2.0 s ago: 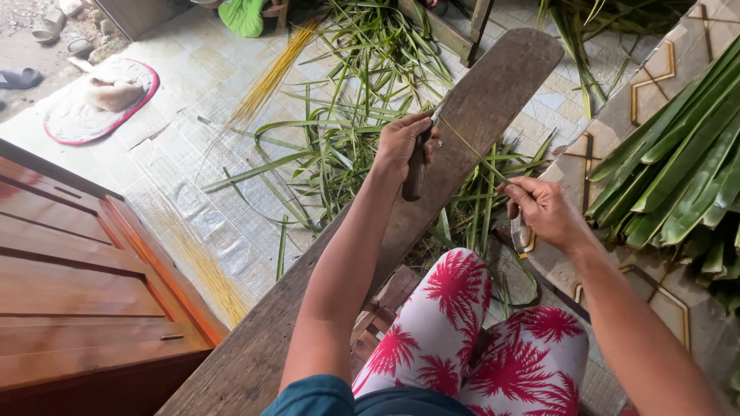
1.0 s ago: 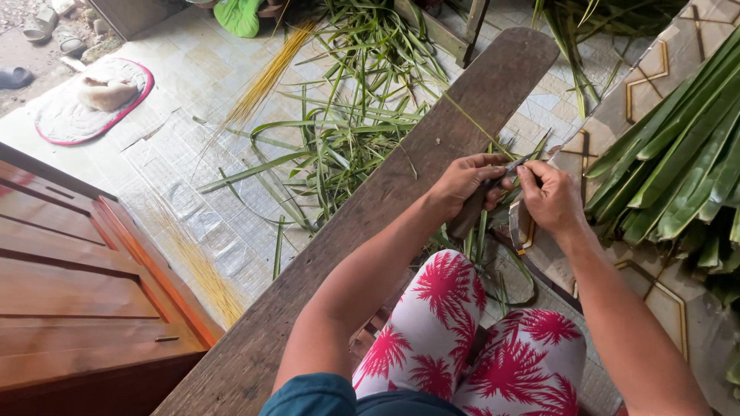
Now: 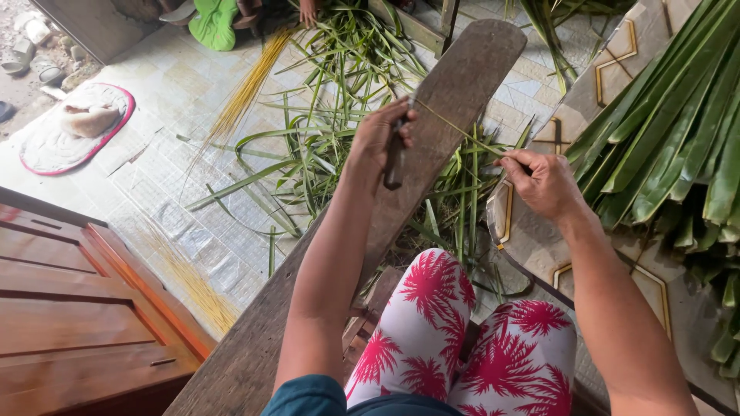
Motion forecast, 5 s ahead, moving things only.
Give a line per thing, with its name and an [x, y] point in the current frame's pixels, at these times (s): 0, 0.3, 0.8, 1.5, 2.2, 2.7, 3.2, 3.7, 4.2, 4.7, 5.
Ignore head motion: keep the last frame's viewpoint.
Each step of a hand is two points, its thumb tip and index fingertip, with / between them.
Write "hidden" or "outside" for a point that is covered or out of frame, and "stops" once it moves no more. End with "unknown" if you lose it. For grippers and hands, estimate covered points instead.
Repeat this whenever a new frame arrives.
small knife with a dark wooden handle: [399, 141] [393, 129] [486, 170] [484, 176] [457, 162] [403, 135] [470, 178] [450, 161] [387, 134] [458, 165] [478, 172]
thin palm leaf midrib: [453, 125] [469, 107] [477, 92] [463, 90] [455, 107] [448, 127] [457, 93] [451, 108] [453, 111] [482, 85] [459, 114]
left hand: [403, 103]/[404, 95] [386, 95]/[387, 88] [491, 152]/[498, 138] [490, 155]/[496, 142] [460, 137]/[463, 128] [400, 102]/[401, 94] [483, 151]/[489, 139] [460, 137]/[465, 127] [381, 99]/[390, 104] [463, 136]/[465, 128] [485, 153]/[489, 142]
right hand: [505, 164]/[500, 161] [524, 148]/[518, 145] [522, 143]/[517, 142] [509, 155]/[502, 160] [495, 163]/[488, 163] [496, 168]/[488, 173] [505, 155]/[499, 157] [497, 162]/[492, 161] [507, 157]/[506, 153] [523, 144]/[521, 140] [506, 157]/[507, 153]

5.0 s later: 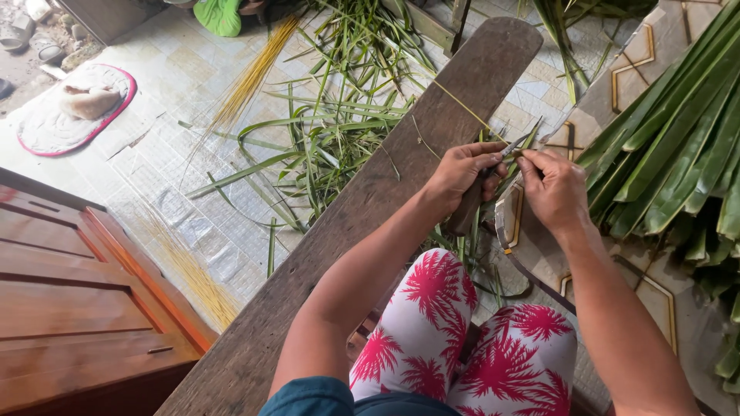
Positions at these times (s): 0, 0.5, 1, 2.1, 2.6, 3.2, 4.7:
small knife with a dark wooden handle: [488, 173] [445, 155] [478, 181] [486, 185] [444, 154] [435, 149] [489, 178]
thin palm leaf midrib: [472, 113] [465, 119] [481, 96] [478, 103] [471, 113] [482, 108] [475, 107]
left hand: [497, 154]/[501, 143] [451, 128]/[454, 118] [495, 153]/[501, 141] [503, 163]/[517, 157] [458, 124]/[471, 116] [439, 108]/[448, 97] [501, 155]/[513, 147]
right hand: [518, 159]/[519, 155] [517, 162]/[516, 160] [524, 156]/[518, 157] [530, 167]/[523, 176] [524, 165]/[514, 178] [528, 163]/[521, 165] [524, 158]/[520, 158]

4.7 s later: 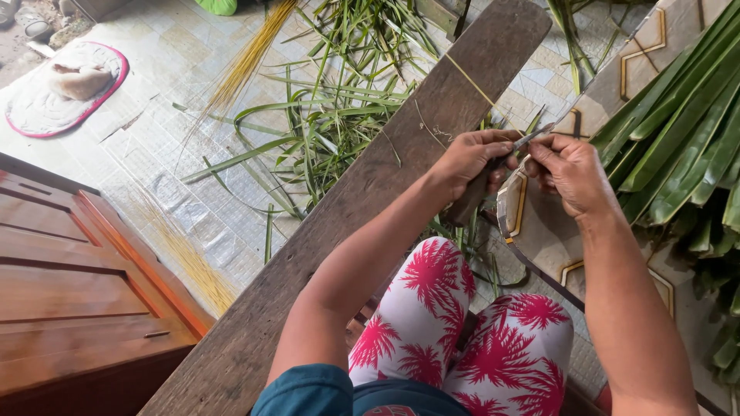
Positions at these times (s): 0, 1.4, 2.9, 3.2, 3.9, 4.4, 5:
small knife with a dark wooden handle: [494, 168] [485, 175] [376, 117] [470, 135] [513, 147] [489, 146] [487, 151]
thin palm leaf midrib: [482, 94] [487, 96] hidden hidden [682, 138] [655, 177] [654, 206]
left hand: [508, 144]/[519, 136] [508, 152]/[523, 144] [363, 90]/[365, 81] [484, 102]/[490, 105] [524, 117]/[533, 117] [499, 113]/[504, 122] [499, 122]/[503, 114]

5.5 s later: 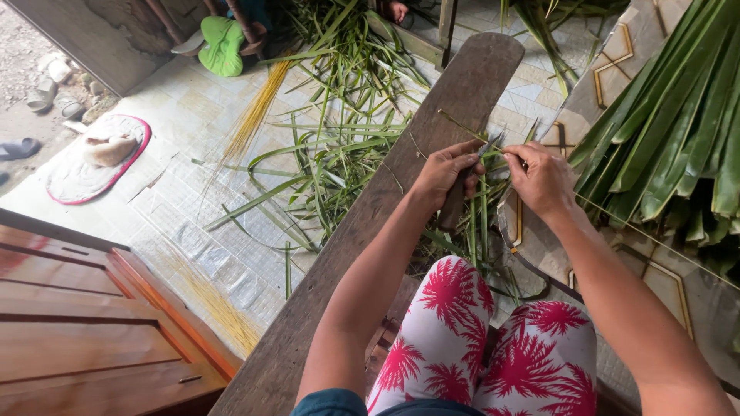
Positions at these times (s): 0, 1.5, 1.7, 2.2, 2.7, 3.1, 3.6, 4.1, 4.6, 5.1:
small knife with a dark wooden handle: [465, 177] [391, 146] [427, 168] [452, 165] [390, 148] [466, 176] [441, 168] [427, 149] [457, 181] [420, 155]
thin palm leaf midrib: [584, 199] [583, 212] [581, 204] [583, 212] [586, 216] [589, 224] [586, 222] [582, 221] [593, 226] [586, 217]
left hand: [473, 155]/[478, 140] [400, 118]/[402, 106] [450, 136]/[454, 127] [466, 142]/[469, 134] [396, 118]/[396, 110] [481, 156]/[489, 145] [451, 135]/[456, 124] [431, 121]/[433, 112] [473, 153]/[483, 144] [433, 128]/[435, 118]
right hand: [507, 155]/[504, 151] [504, 168]/[499, 165] [513, 163]/[512, 159] [509, 163]/[504, 159] [512, 165]/[506, 163] [512, 160]/[508, 158] [505, 164]/[500, 161] [499, 167]/[493, 164] [511, 158]/[507, 160] [502, 165]/[499, 167]

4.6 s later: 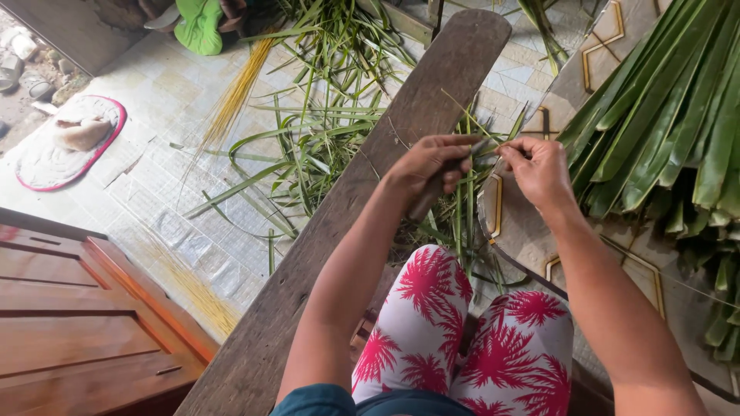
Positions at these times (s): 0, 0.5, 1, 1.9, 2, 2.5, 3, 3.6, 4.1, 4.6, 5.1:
small knife with a dark wooden handle: [445, 176] [407, 148] [409, 145] [420, 154] [405, 147] [398, 151] [426, 165] [390, 144] [430, 165] [430, 174] [403, 149]
left hand: [462, 146]/[473, 136] [419, 119]/[423, 108] [410, 112]/[413, 100] [430, 124]/[434, 113] [417, 116]/[421, 106] [409, 114]/[412, 106] [443, 129]/[449, 119] [397, 108]/[399, 99] [448, 133]/[454, 123] [452, 140]/[461, 130] [419, 116]/[424, 106]
right hand: [502, 151]/[497, 154] [491, 160]/[488, 161] [490, 162]/[487, 162] [495, 158]/[490, 155] [493, 160]/[488, 158] [498, 156]/[494, 156] [496, 155]/[493, 154] [494, 157]/[491, 159] [496, 154]/[493, 159] [500, 155]/[494, 159] [492, 162]/[488, 164]

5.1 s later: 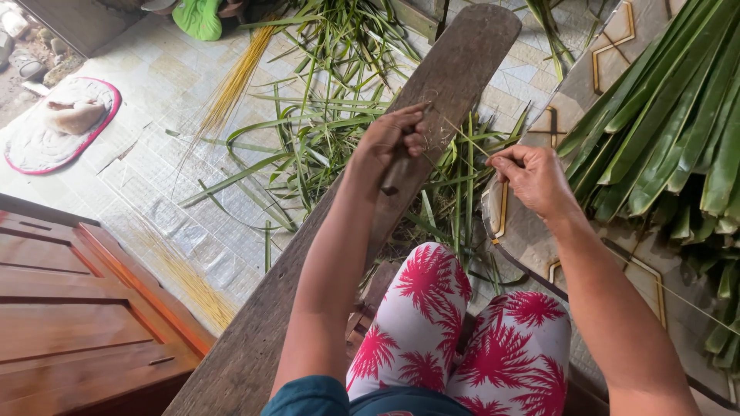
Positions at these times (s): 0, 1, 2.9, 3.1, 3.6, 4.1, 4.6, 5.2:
small knife with a dark wooden handle: [404, 148] [448, 127] [168, 305] [170, 292] [155, 285] [199, 238] [310, 159] [424, 140]
thin palm leaf midrib: [584, 222] [578, 207] hidden hidden hidden hidden hidden hidden
left hand: [421, 115]/[426, 104] [469, 140]/[468, 123] [176, 307]/[172, 316] [178, 292]/[180, 297] [164, 270]/[169, 282] [205, 218]/[211, 225] [320, 121]/[334, 123] [438, 106]/[457, 109]
right hand: [494, 163]/[490, 164] [496, 152]/[495, 148] unknown

